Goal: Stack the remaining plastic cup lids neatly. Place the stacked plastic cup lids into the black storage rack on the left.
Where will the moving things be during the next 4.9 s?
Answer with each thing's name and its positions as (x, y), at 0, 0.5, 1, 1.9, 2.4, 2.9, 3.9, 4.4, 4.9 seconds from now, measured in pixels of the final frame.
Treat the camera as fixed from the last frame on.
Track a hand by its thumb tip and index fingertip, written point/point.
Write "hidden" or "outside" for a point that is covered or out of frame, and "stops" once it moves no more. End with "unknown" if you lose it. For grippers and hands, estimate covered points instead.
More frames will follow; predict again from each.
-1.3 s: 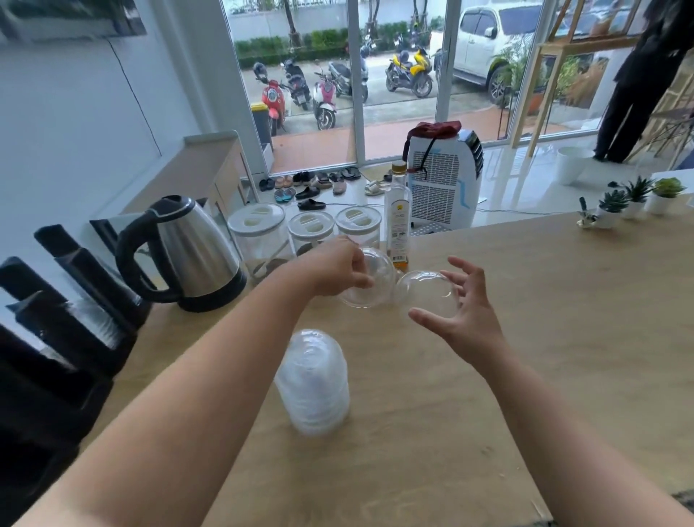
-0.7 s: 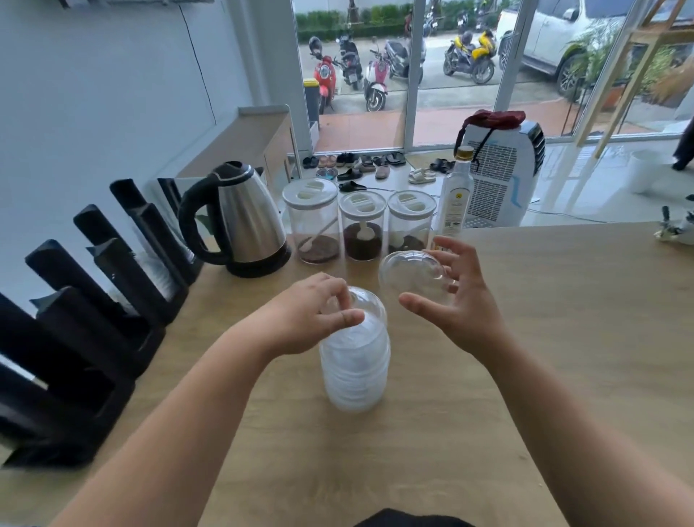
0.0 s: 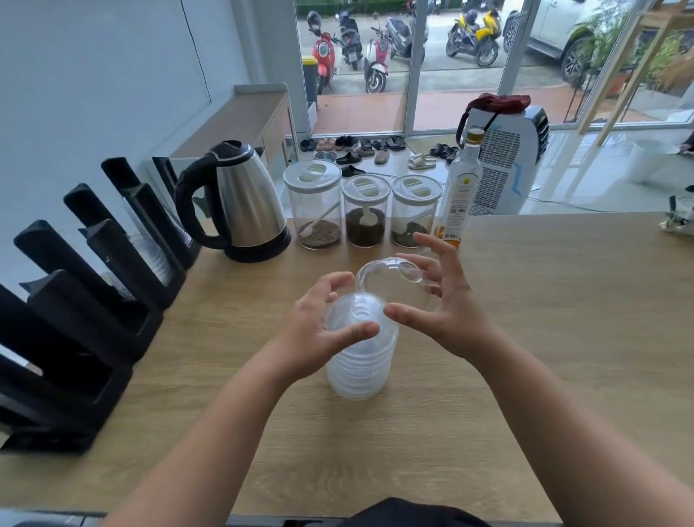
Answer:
stack of clear dome lids: (360, 351) (360, 351) (360, 351) (360, 351) (360, 351) (359, 343) (360, 345) (355, 342) (341, 336)
clear plastic dome lid: (390, 287) (358, 318) hidden hidden hidden hidden hidden hidden hidden
clear plastic dome lid: hidden (434, 261) (434, 261) (390, 249) (356, 317) hidden hidden hidden hidden
left hand: (381, 330)/(355, 277) (372, 366)/(337, 272) (382, 332)/(360, 273) (369, 351)/(335, 280) (316, 326)/(325, 310) (329, 331)/(352, 324) (317, 304)/(365, 313) (310, 306)/(363, 315) (289, 305)/(349, 312)
right hand: (384, 312)/(411, 238) (348, 350)/(361, 265) (417, 252)/(427, 224) (405, 252)/(414, 261) (356, 337)/(363, 298) (367, 319)/(357, 284) (383, 294)/(372, 309) (376, 293)/(367, 315) (364, 293)/(341, 326)

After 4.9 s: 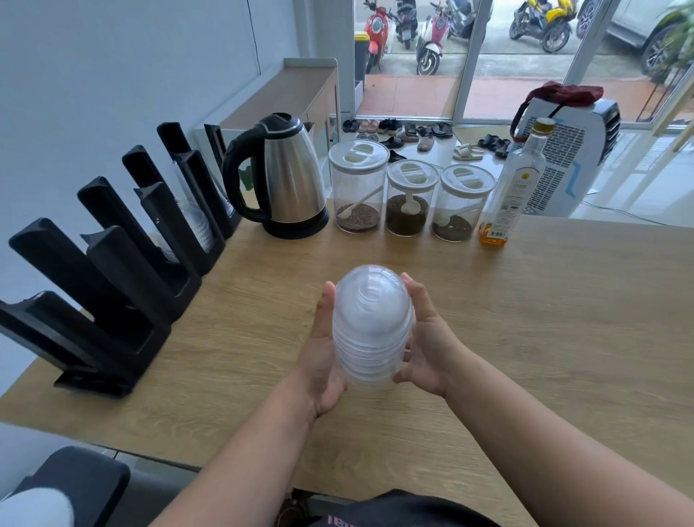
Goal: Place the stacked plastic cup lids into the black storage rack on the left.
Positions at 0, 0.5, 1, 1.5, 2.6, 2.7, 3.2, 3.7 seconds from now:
stack of clear dome lids: (372, 324) (232, 170) (66, 26) (103, 110) (161, 157) (163, 166) (149, 172) (150, 180)
left hand: (326, 286)/(386, 301) (153, 109)/(231, 140) outside/(77, 13) (18, 35)/(119, 103) (78, 83)/(139, 143) (87, 98)/(143, 154) (100, 127)/(146, 186) (94, 121)/(141, 178)
right hand: (404, 283)/(377, 314) (223, 97)/(210, 152) outside/(69, 44) (80, 31)/(101, 118) (168, 128)/(209, 174) (168, 127)/(206, 178) (158, 116)/(185, 154) (156, 117)/(181, 139)

